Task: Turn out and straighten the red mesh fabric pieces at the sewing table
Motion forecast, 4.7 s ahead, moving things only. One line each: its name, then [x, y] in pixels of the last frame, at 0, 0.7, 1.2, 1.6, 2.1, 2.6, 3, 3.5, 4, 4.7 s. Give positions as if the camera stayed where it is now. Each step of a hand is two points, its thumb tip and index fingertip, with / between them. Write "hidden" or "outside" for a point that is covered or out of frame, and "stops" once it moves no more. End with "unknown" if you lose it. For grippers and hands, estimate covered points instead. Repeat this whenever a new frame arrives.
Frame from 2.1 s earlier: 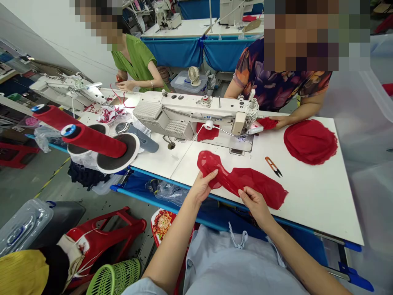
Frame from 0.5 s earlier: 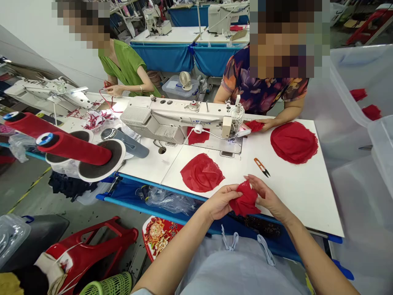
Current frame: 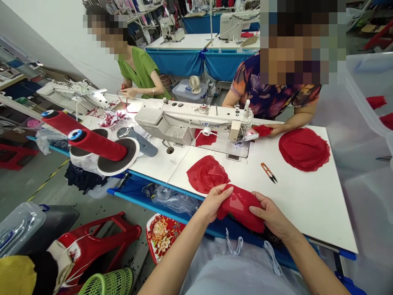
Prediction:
red mesh fabric piece: [242, 207] [230, 216] [241, 227] [230, 204] [228, 198] [227, 198] [227, 204] [230, 201] [230, 196] [227, 194]
left hand: [235, 189]/[237, 192] [227, 184]/[226, 188] [237, 211]/[242, 212] [214, 183]/[223, 184] [217, 180]/[223, 180] [217, 179]/[221, 179] [217, 178]/[220, 180] [218, 176]/[219, 178] [212, 174]/[214, 175] [210, 178]/[214, 176]
right hand: [248, 209]/[243, 200] [227, 221]/[232, 227] [243, 194]/[236, 200] [251, 200]/[243, 195] [238, 207]/[234, 197] [241, 203]/[237, 208] [231, 216]/[239, 229] [240, 208]/[238, 216] [245, 200]/[241, 205] [248, 199]/[247, 199]

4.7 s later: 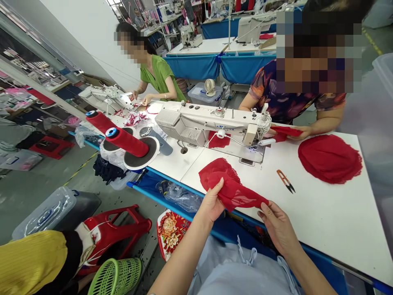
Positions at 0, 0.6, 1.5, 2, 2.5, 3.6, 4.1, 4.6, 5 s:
red mesh fabric piece: [240, 196] [238, 200] [276, 206] [265, 209] [261, 187] [266, 188] stops
red mesh fabric piece: hidden hidden hidden hidden [332, 153] [333, 150] [359, 175] [283, 202] [259, 207]
left hand: [222, 178]/[227, 177] [222, 180]/[224, 178] [252, 206]/[250, 193] [247, 197]/[250, 199] [261, 184]/[262, 186] [248, 205]/[254, 198] [263, 195]/[276, 205] [251, 202]/[252, 193] [251, 211]/[252, 202]
right hand: [262, 203]/[261, 204] [269, 201]/[270, 203] [289, 199]/[276, 194] [282, 206]/[277, 201] [289, 203]/[287, 200] [345, 156]/[344, 157] [378, 199]/[370, 198] [327, 222]/[323, 220] [293, 208]/[276, 208]

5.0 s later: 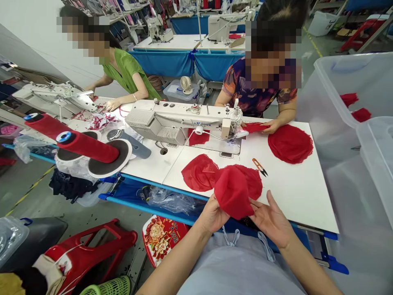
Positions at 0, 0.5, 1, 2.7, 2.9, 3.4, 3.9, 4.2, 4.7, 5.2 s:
red mesh fabric piece: [233, 193] [245, 202] [242, 195] [222, 199] [228, 197] [229, 199] [229, 197] [225, 191] [223, 186] [221, 186]
left hand: [230, 198]/[231, 191] [228, 190]/[232, 187] [232, 198]/[232, 188] unknown
right hand: [264, 190]/[252, 192] [273, 199]/[261, 194] [261, 198]/[257, 182] [229, 216]/[227, 217] [236, 209]/[230, 203] [232, 185]/[229, 182] [239, 181]/[231, 179] [239, 190]/[233, 184] [237, 194]/[237, 192] [238, 188]/[238, 195]

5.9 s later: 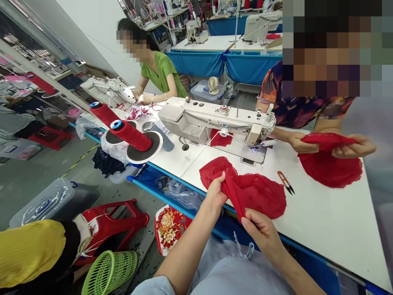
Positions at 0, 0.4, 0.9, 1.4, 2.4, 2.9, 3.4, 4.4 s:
red mesh fabric piece: [235, 197] [236, 196] [241, 195] [244, 193] [239, 195] [248, 190] [259, 216] [251, 202]
left hand: [224, 172]/[225, 173] [224, 174]/[226, 174] [223, 171]/[222, 170] [219, 173]/[221, 174] [227, 178]/[231, 177] [261, 222]/[261, 201] [248, 196]/[248, 196] [238, 204]/[241, 195]
right hand: [243, 217]/[254, 232] [247, 210]/[255, 225] [262, 207]/[269, 221] [261, 204]/[263, 210] [254, 197]/[255, 195] [258, 203]/[256, 190] [274, 199]/[263, 194] [277, 187]/[266, 185]

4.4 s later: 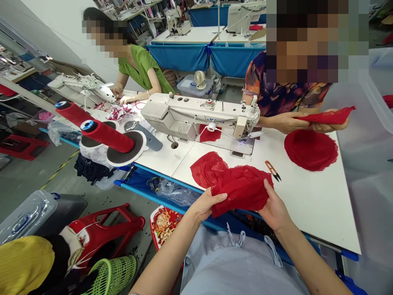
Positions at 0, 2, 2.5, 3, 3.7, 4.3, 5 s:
red mesh fabric piece: [241, 193] hidden hidden [210, 217] [233, 199] [234, 196] [235, 193]

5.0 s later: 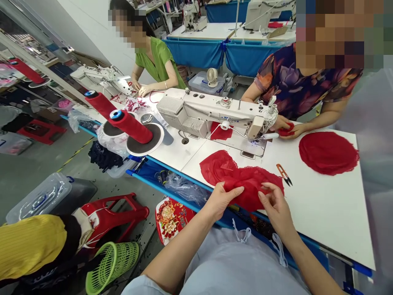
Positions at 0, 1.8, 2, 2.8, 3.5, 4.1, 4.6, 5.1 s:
red mesh fabric piece: [266, 179] [265, 189] [262, 187] hidden hidden [267, 171] hidden hidden
red mesh fabric piece: [247, 192] [349, 230] [330, 221] [276, 195] [269, 191] [266, 190] hidden hidden
red mesh fabric piece: hidden [332, 149] [332, 149] [332, 149] [332, 149] [331, 145] [280, 191] [261, 198]
left hand: [246, 188]/[247, 187] [268, 171]/[273, 171] [261, 171]/[264, 168] [260, 179]/[259, 178] [246, 179]/[254, 175] [236, 192]/[240, 189] [253, 174]/[274, 188] [243, 200]/[247, 180]
right hand: [260, 192]/[259, 188] [347, 225]/[341, 219] unknown

